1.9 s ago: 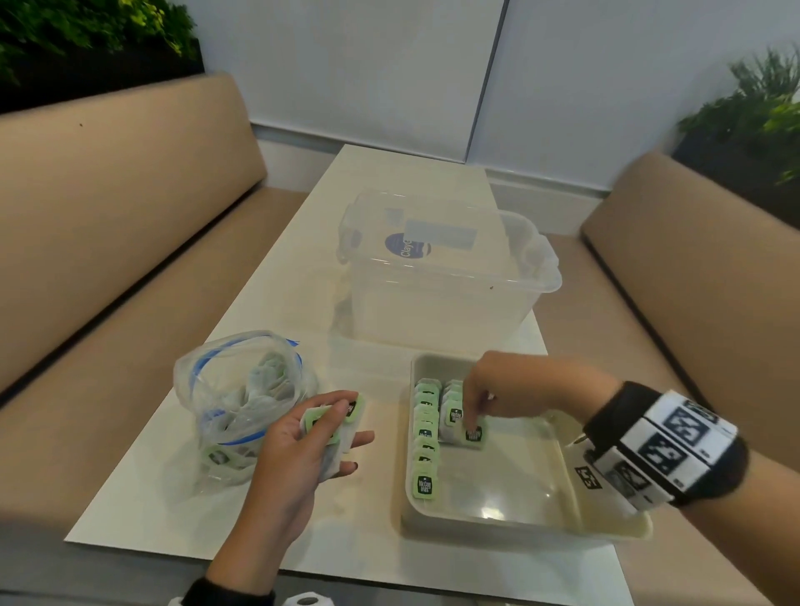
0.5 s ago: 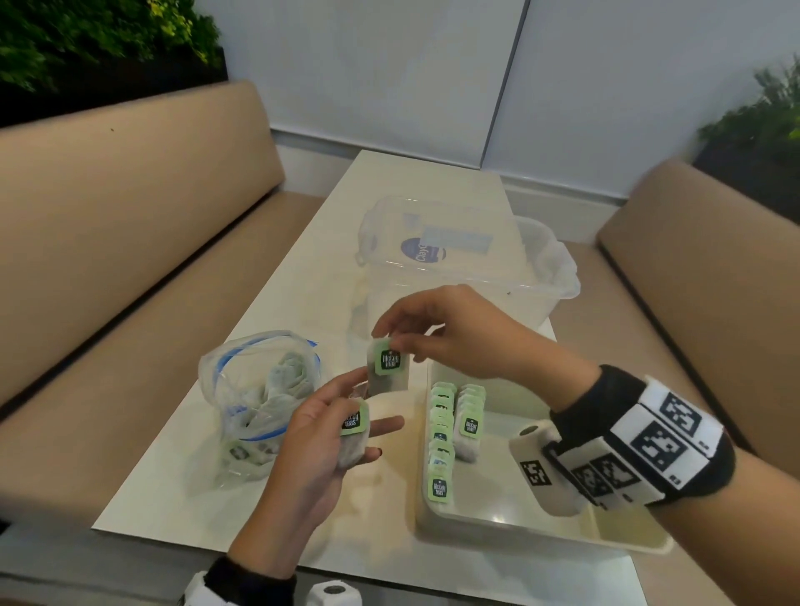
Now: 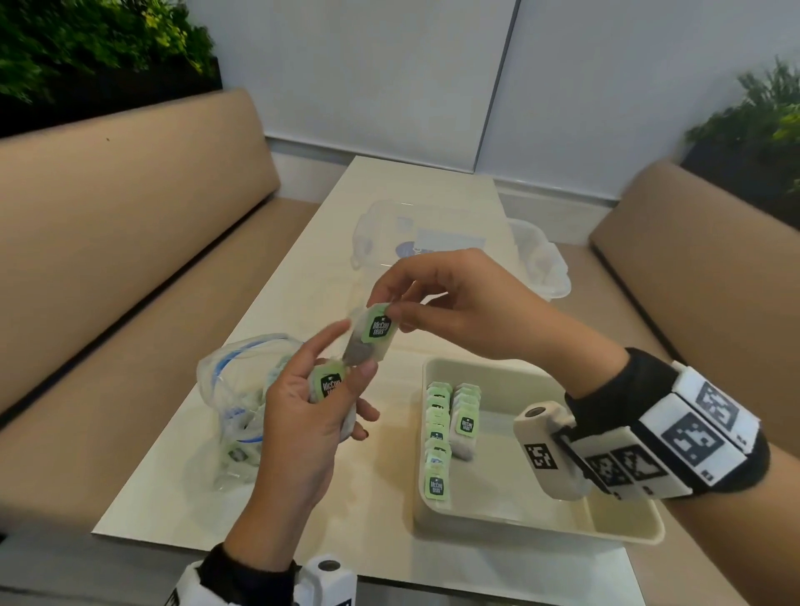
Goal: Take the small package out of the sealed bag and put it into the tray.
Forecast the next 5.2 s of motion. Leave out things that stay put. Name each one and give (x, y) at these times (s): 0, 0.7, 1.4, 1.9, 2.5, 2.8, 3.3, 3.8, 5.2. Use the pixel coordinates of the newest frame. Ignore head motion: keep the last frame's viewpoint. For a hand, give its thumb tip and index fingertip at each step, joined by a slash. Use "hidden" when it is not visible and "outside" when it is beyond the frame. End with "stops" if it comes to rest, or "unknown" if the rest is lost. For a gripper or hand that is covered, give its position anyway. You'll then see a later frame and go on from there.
small green-labelled packet: (372, 332) (464, 381) (465, 432) (466, 429) (466, 429) (466, 429) hidden hidden hidden
small green-labelled packet: (330, 387) (345, 439) (352, 420) (398, 376) (417, 345) (485, 423) (464, 440) stops
left hand: (371, 364)/(356, 326) (347, 402)/(353, 403) (356, 434)/(354, 414) (395, 398)/(392, 383) (407, 383)/(392, 340) (365, 469)/(371, 472) (356, 476)/(361, 479) (345, 474)/(349, 473) (280, 448)/(237, 402)
right hand: (390, 309)/(373, 306) (480, 359)/(465, 378) (500, 409)/(465, 423) (413, 376)/(400, 355) (422, 321)/(410, 316) (490, 404)/(477, 422) (494, 417)/(465, 435) (482, 399)/(451, 411) (301, 366)/(305, 382)

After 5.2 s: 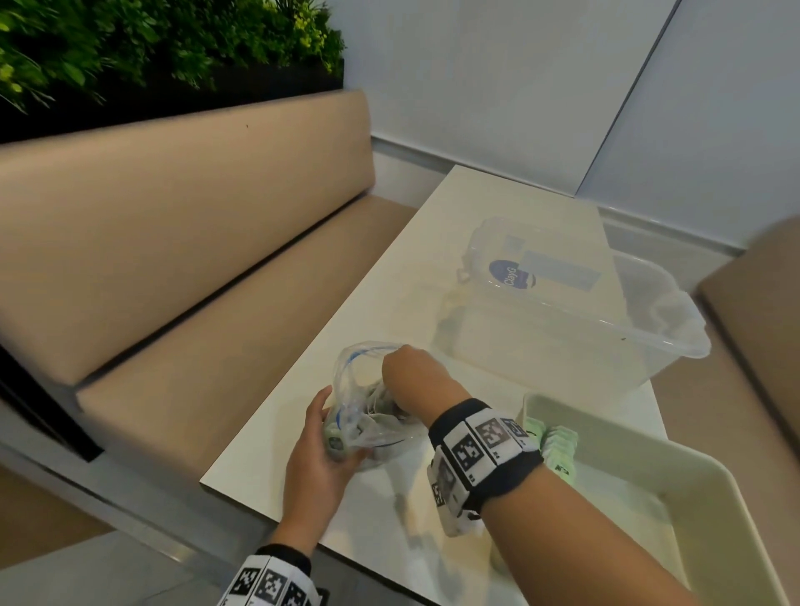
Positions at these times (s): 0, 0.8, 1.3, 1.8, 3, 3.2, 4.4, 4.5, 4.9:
small green-labelled packet: hidden (419, 402) (503, 431) (547, 397) (598, 520) (564, 519) (609, 522) stops
small green-labelled packet: hidden hidden hidden (512, 444) (467, 443) (470, 446) (560, 408) (563, 415) (601, 513)
small green-labelled packet: hidden hidden hidden hidden (502, 429) (506, 431) (596, 443) (626, 452) (505, 455)
left hand: (369, 447)/(339, 392) (379, 356)/(439, 366) (486, 391)/(523, 386) (507, 433)/(523, 405) (458, 431)/(477, 418) (462, 436)/(478, 420) (547, 454)/(527, 412) (552, 454)/(546, 429) (454, 427)/(472, 430)
right hand: (401, 371)/(402, 387) (444, 400)/(397, 389) (495, 444)/(497, 411) (542, 392)/(531, 380) (610, 487)/(587, 506) (605, 505)/(564, 514) (555, 386)/(540, 375) (556, 392)/(541, 379) (611, 486)/(586, 499)

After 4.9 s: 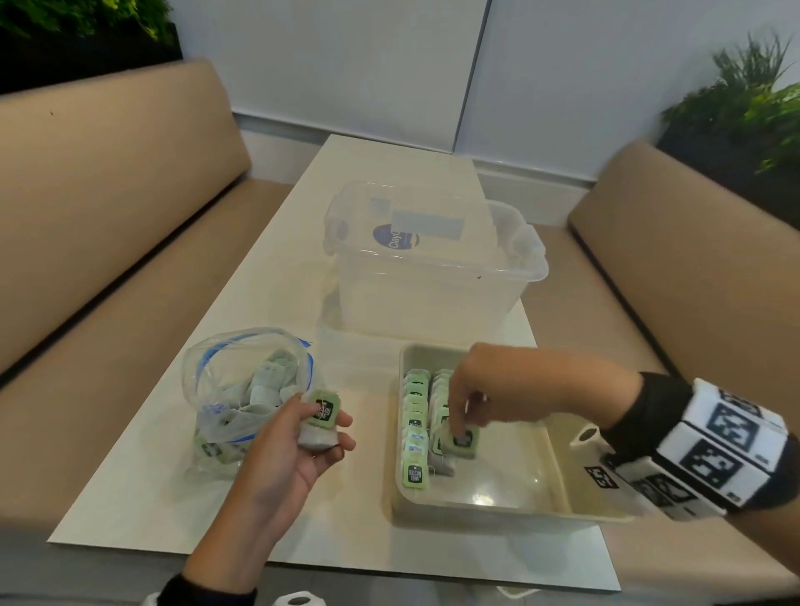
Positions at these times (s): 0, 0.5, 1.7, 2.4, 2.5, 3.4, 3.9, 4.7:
small green-labelled packet: (461, 439) (447, 454) (444, 454) hidden hidden hidden hidden hidden
small green-labelled packet: (320, 417) (323, 425) (452, 421) (441, 460) (436, 454) stops
left hand: (319, 400)/(337, 399) (326, 420)/(330, 404) (363, 455)/(366, 444) (340, 472)/(342, 475) (332, 476)/(336, 479) (267, 436)/(205, 391) (270, 435)/(213, 392) (201, 415)/(107, 380)
right hand: (466, 412)/(449, 430) (474, 421)/(443, 440) (462, 403)/(445, 431) (468, 427)/(439, 449) (465, 418)/(431, 441) (257, 394)/(266, 382) (263, 395)/(266, 397) (262, 332)/(266, 326)

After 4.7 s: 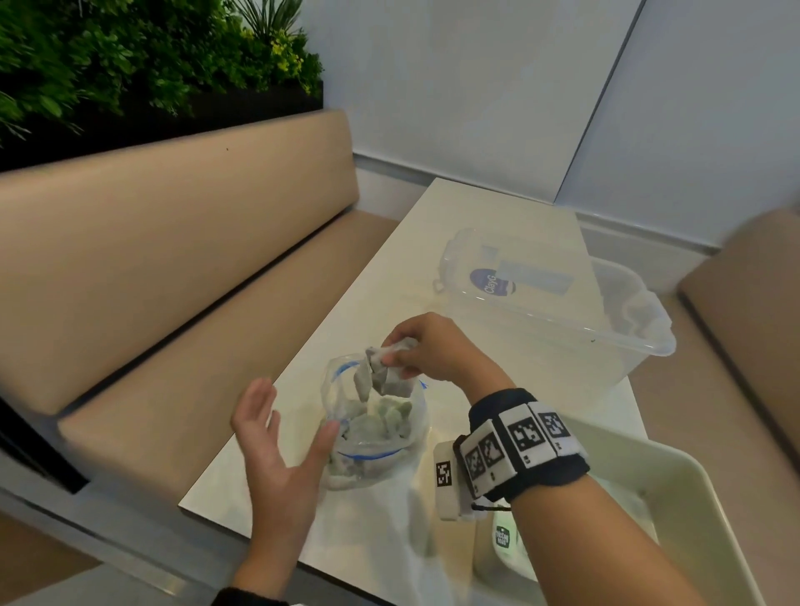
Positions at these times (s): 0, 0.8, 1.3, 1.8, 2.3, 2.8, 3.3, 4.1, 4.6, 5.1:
small green-labelled packet: hidden hidden hidden (455, 426) (516, 415) (507, 423) (576, 554) (541, 558) stops
small green-labelled packet: hidden hidden hidden hidden hidden hidden hidden hidden (444, 435) (481, 441)
bunch of small packets: (386, 370) (404, 406) (429, 417) (427, 436) (466, 483) (466, 481) (432, 465) (428, 457) (422, 416) (432, 435)
left hand: (339, 428)/(269, 380) (385, 362)/(423, 365) (411, 373)/(453, 378) (440, 404)/(452, 393) (502, 489)/(489, 439) (485, 439)/(487, 428) (448, 441)/(449, 416) (442, 432)/(446, 410) (444, 395)/(450, 380) (432, 396)/(443, 399)
right hand: (381, 359)/(384, 353) (387, 371)/(398, 360) (435, 426)/(428, 380) (462, 417)/(451, 414) (506, 411)/(512, 402) (508, 399)/(483, 399) (579, 530)/(568, 533) (558, 538)/(535, 547) (450, 446)/(460, 415) (481, 410)/(464, 407)

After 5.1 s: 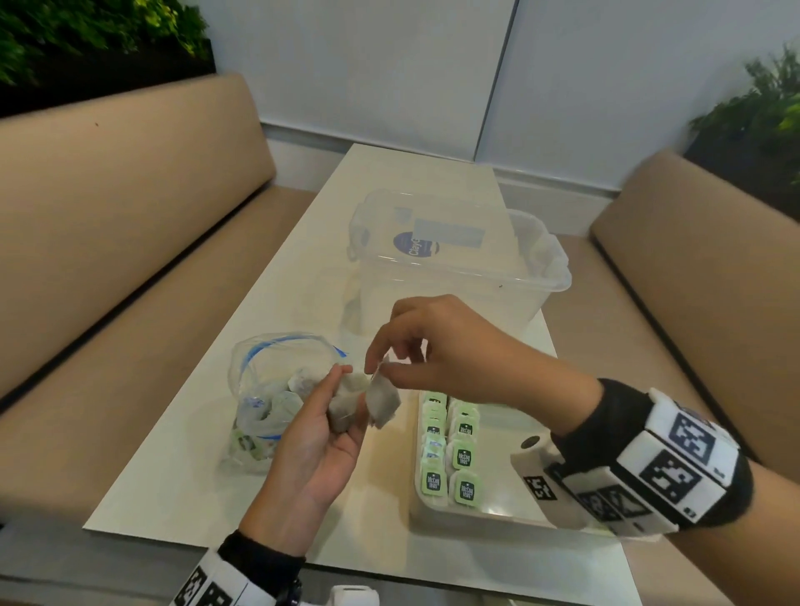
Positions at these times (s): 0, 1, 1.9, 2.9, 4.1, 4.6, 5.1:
small green-labelled packet: (382, 397) (475, 371) (496, 402) (491, 398) stops
small green-labelled packet: hidden hidden hidden hidden (384, 397) (383, 392) (402, 370)
bunch of small packets: (346, 401) (383, 424) (365, 429) (360, 431) (361, 395) (358, 415) (382, 419)
left hand: (342, 363)/(354, 363) (394, 401)/(400, 392) (373, 408)/(378, 398) (369, 408)/(375, 398) (353, 389)/(365, 359) (363, 399)/(370, 378) (400, 405)/(403, 383)
right hand: (381, 367)/(363, 367) (486, 352)/(465, 368) (505, 386)/(492, 398) (519, 417)/(501, 419) (405, 389)/(408, 373) (397, 369)/(386, 373) (422, 365)/(407, 363)

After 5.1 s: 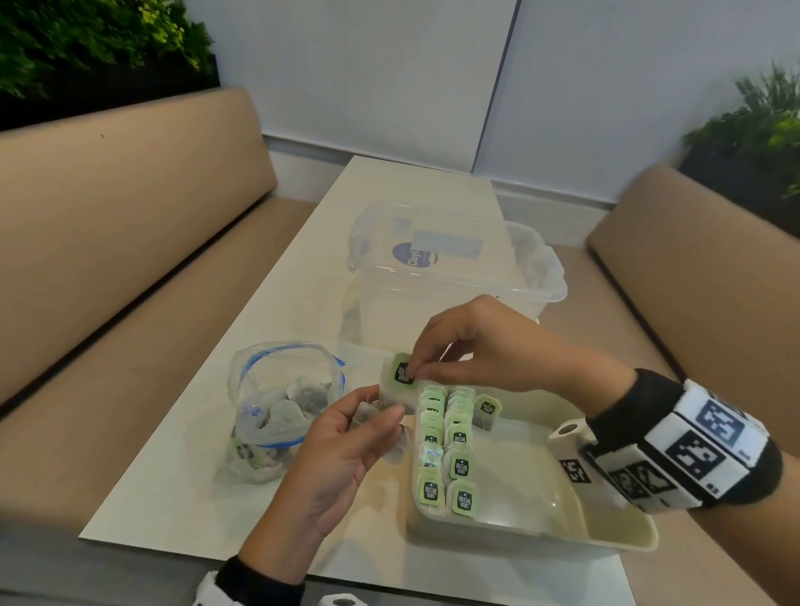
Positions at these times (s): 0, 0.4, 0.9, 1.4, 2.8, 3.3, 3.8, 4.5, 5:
small green-labelled packet: (400, 379) (429, 380) (488, 428) (489, 417) (490, 406) hidden hidden hidden hidden
small green-labelled packet: hidden hidden hidden hidden (412, 383) (486, 414) (487, 419) hidden hidden
small green-labelled packet: hidden hidden hidden hidden (385, 417) (365, 430) (369, 438) (404, 412) (416, 414)
bunch of small packets: (380, 427) (382, 428) (363, 438) (364, 436) hidden hidden hidden hidden hidden
left hand: (398, 414)/(401, 392) (405, 416)/(405, 396) (375, 420)/(378, 405) (371, 412)/(377, 400) (418, 413)/(429, 404) (365, 421)/(388, 404) (363, 440)/(387, 411) (385, 397)/(415, 388) (403, 397)/(409, 372)
right hand: (420, 374)/(405, 371) (446, 368)/(428, 371) (526, 410)/(487, 424) (521, 408)/(489, 414) (414, 361)/(407, 357) (503, 386)/(483, 410) (516, 404)/(489, 415) (407, 420)/(404, 388) (420, 398)/(409, 397)

